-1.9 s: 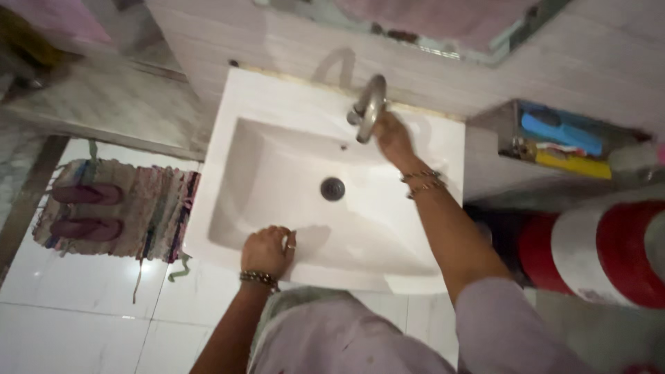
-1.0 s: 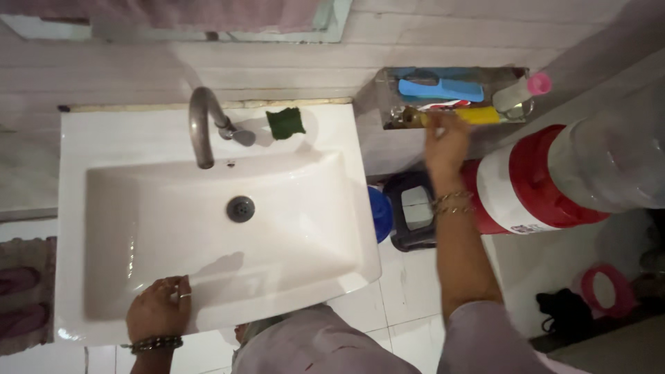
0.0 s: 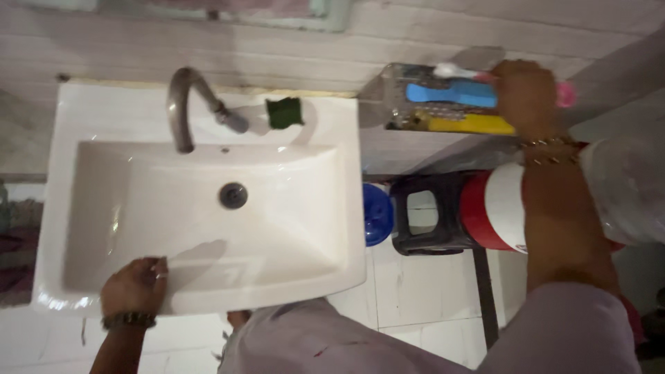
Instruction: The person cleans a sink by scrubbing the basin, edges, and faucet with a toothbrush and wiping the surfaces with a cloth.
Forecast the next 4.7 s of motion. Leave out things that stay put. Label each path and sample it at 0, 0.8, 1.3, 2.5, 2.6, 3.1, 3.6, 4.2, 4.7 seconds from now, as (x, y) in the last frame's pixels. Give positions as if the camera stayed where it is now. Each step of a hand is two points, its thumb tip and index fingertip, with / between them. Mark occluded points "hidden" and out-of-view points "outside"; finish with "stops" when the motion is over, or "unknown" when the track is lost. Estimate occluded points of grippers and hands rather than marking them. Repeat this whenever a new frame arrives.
red and white toothbrush: (473, 75) (333, 112) (314, 135) (174, 139) (174, 133) (164, 121) (153, 117) (177, 124) (229, 143)
left hand: (162, 262)/(159, 265) (154, 257)/(153, 263) (155, 255)/(153, 260) (110, 257)/(103, 247) (112, 260)/(111, 257) (108, 258)/(108, 263) (112, 260)/(112, 264) (128, 273)/(134, 262) (125, 273)/(126, 270)
right hand: (486, 77)/(497, 78) (338, 138)/(334, 122) (313, 157)/(308, 142) (191, 158)/(183, 140) (188, 150)/(180, 133) (174, 143)/(164, 126) (170, 138)/(161, 123) (186, 142)/(180, 127) (223, 164)/(226, 145)

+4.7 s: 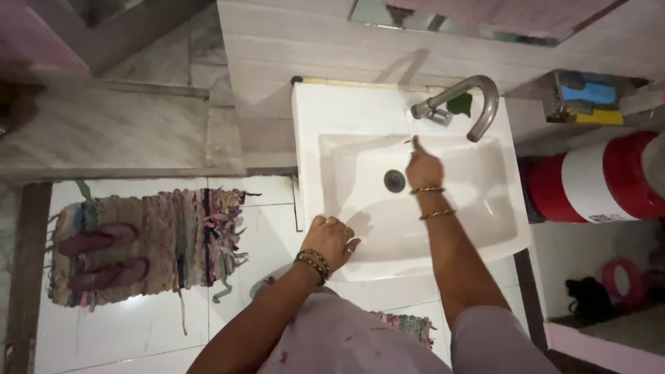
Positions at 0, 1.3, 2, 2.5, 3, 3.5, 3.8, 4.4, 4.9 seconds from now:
red and white toothbrush: (414, 133) (430, 129) (428, 135) (430, 123) (429, 126) (424, 129) (431, 128) (501, 152) (470, 112)
left hand: (356, 242)/(347, 239) (355, 240)/(349, 242) (356, 241)/(348, 243) (357, 243)/(350, 244) (358, 240)/(352, 241) (358, 237)/(351, 239) (359, 239)/(352, 240) (357, 242)/(351, 242) (393, 212)/(382, 186)
right hand: (408, 151)/(408, 134) (437, 141)/(434, 149) (424, 139)/(415, 145) (428, 129)/(421, 137) (424, 133)/(415, 142) (422, 142)/(415, 150) (430, 139)/(425, 146) (498, 173)/(489, 174) (474, 131)/(463, 140)

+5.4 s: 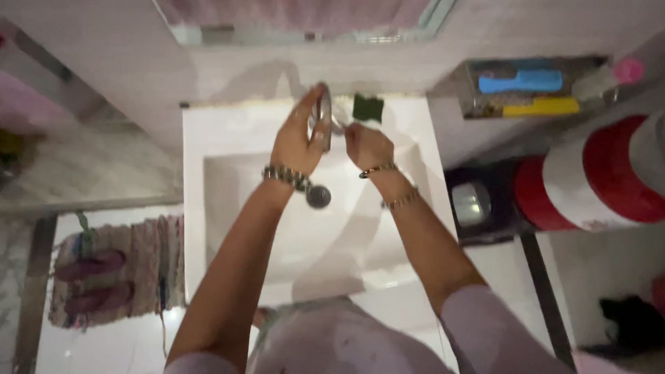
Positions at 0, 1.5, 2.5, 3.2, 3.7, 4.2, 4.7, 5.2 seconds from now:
red and white toothbrush: (339, 126) (352, 106) (331, 115) (297, 140) (276, 156) (243, 122) (212, 177) (274, 159)
left hand: (326, 120)/(315, 87) (333, 112)/(329, 118) (235, 244)/(235, 237) (237, 240)/(237, 236) (220, 251)/(215, 244) (241, 274)/(234, 257) (214, 265)/(219, 246) (232, 247)/(224, 217)
right hand: (346, 129)/(347, 132) (366, 118)/(363, 131) (338, 115)/(336, 125) (331, 119)/(331, 124) (295, 171)/(288, 155) (252, 138)/(244, 127) (239, 183)/(224, 171) (278, 178)/(273, 160)

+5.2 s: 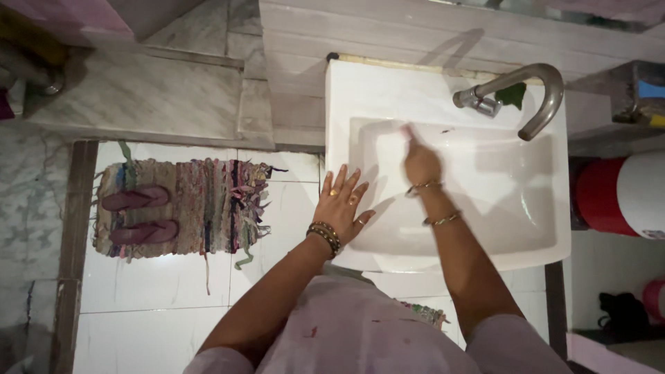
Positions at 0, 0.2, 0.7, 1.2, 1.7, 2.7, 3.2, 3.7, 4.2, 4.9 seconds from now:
red and white toothbrush: (407, 129) (424, 133) (430, 102) (371, 180) (392, 220) (378, 269) (414, 251) (431, 238) (421, 198) (452, 201)
left hand: (374, 212)/(365, 181) (377, 211)/(367, 184) (376, 215)/(365, 188) (330, 197)/(313, 168) (345, 198)/(338, 174) (383, 235)/(383, 213) (367, 221)/(372, 213) (369, 220)/(371, 217) (391, 215)/(392, 210) (385, 211)/(386, 207)
right hand: (409, 149)/(404, 129) (424, 143)/(423, 125) (425, 129)/(418, 113) (392, 196)/(374, 182) (408, 253)/(393, 237) (403, 293)/(389, 279) (413, 271)/(418, 259) (419, 264)/(422, 260) (425, 220)/(424, 199) (451, 206)/(450, 202)

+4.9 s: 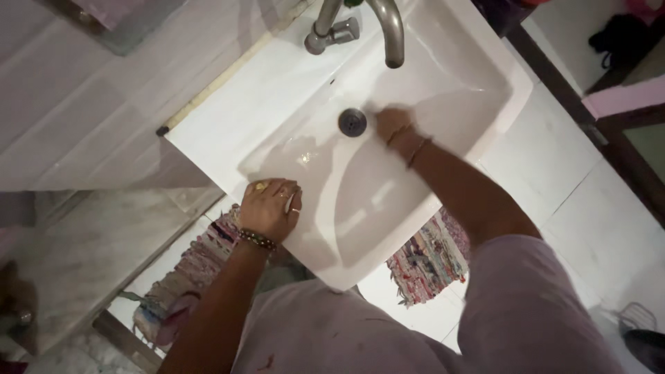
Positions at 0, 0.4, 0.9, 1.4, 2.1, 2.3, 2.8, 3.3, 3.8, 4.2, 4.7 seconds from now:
red and white toothbrush: (374, 112) (305, 166) (329, 193) (351, 229) (380, 248) (386, 243) (410, 204) (428, 190) (422, 197) (469, 153) (496, 64)
left hand: (296, 199)/(296, 194) (294, 197)/(292, 181) (285, 195)/(280, 177) (292, 195)/(290, 183) (298, 198)/(292, 197) (304, 202)/(299, 198) (351, 250)/(351, 225) (360, 263)/(367, 225) (367, 257)/(374, 213) (378, 246)/(390, 207) (393, 237)/(406, 205)
right hand: (376, 117)/(374, 113) (319, 181)/(312, 165) (348, 206)/(343, 191) (356, 257)/(357, 233) (395, 264)/(397, 251) (389, 264)/(389, 250) (415, 232)/(416, 218) (433, 215)/(429, 205) (439, 219)/(434, 204) (473, 173)/(473, 158) (495, 87)/(499, 69)

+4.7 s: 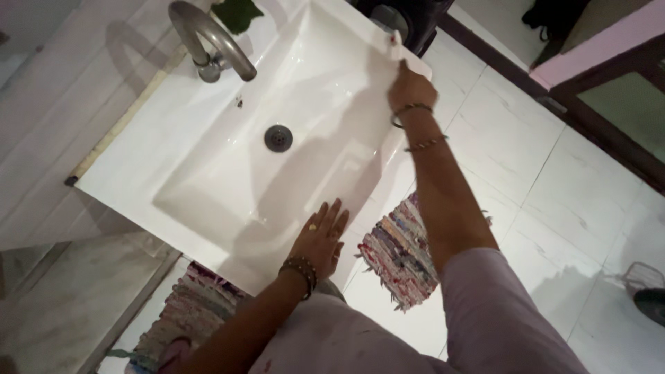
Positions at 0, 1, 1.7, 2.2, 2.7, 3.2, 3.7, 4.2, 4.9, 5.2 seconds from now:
red and white toothbrush: (400, 55) outside (276, 69) (209, 138) (220, 175) (294, 264) (319, 279) (298, 269) (284, 273) (212, 232)
left hand: (339, 244)/(344, 209) (341, 241)/(350, 205) (338, 239)/(351, 200) (266, 236)/(264, 213) (181, 232)/(175, 210) (206, 230)/(201, 201) (209, 230)/(203, 203) (209, 224)/(202, 198) (206, 227)/(202, 200) (183, 225)/(181, 201)
right hand: (404, 77)/(405, 59) (295, 2)/outside (294, 98)/(285, 75) (238, 155)/(221, 136) (242, 200)/(228, 174) (296, 298)/(300, 268) (319, 310)/(324, 281) (304, 304)/(306, 275) (291, 307)/(293, 278) (231, 264)/(230, 234)

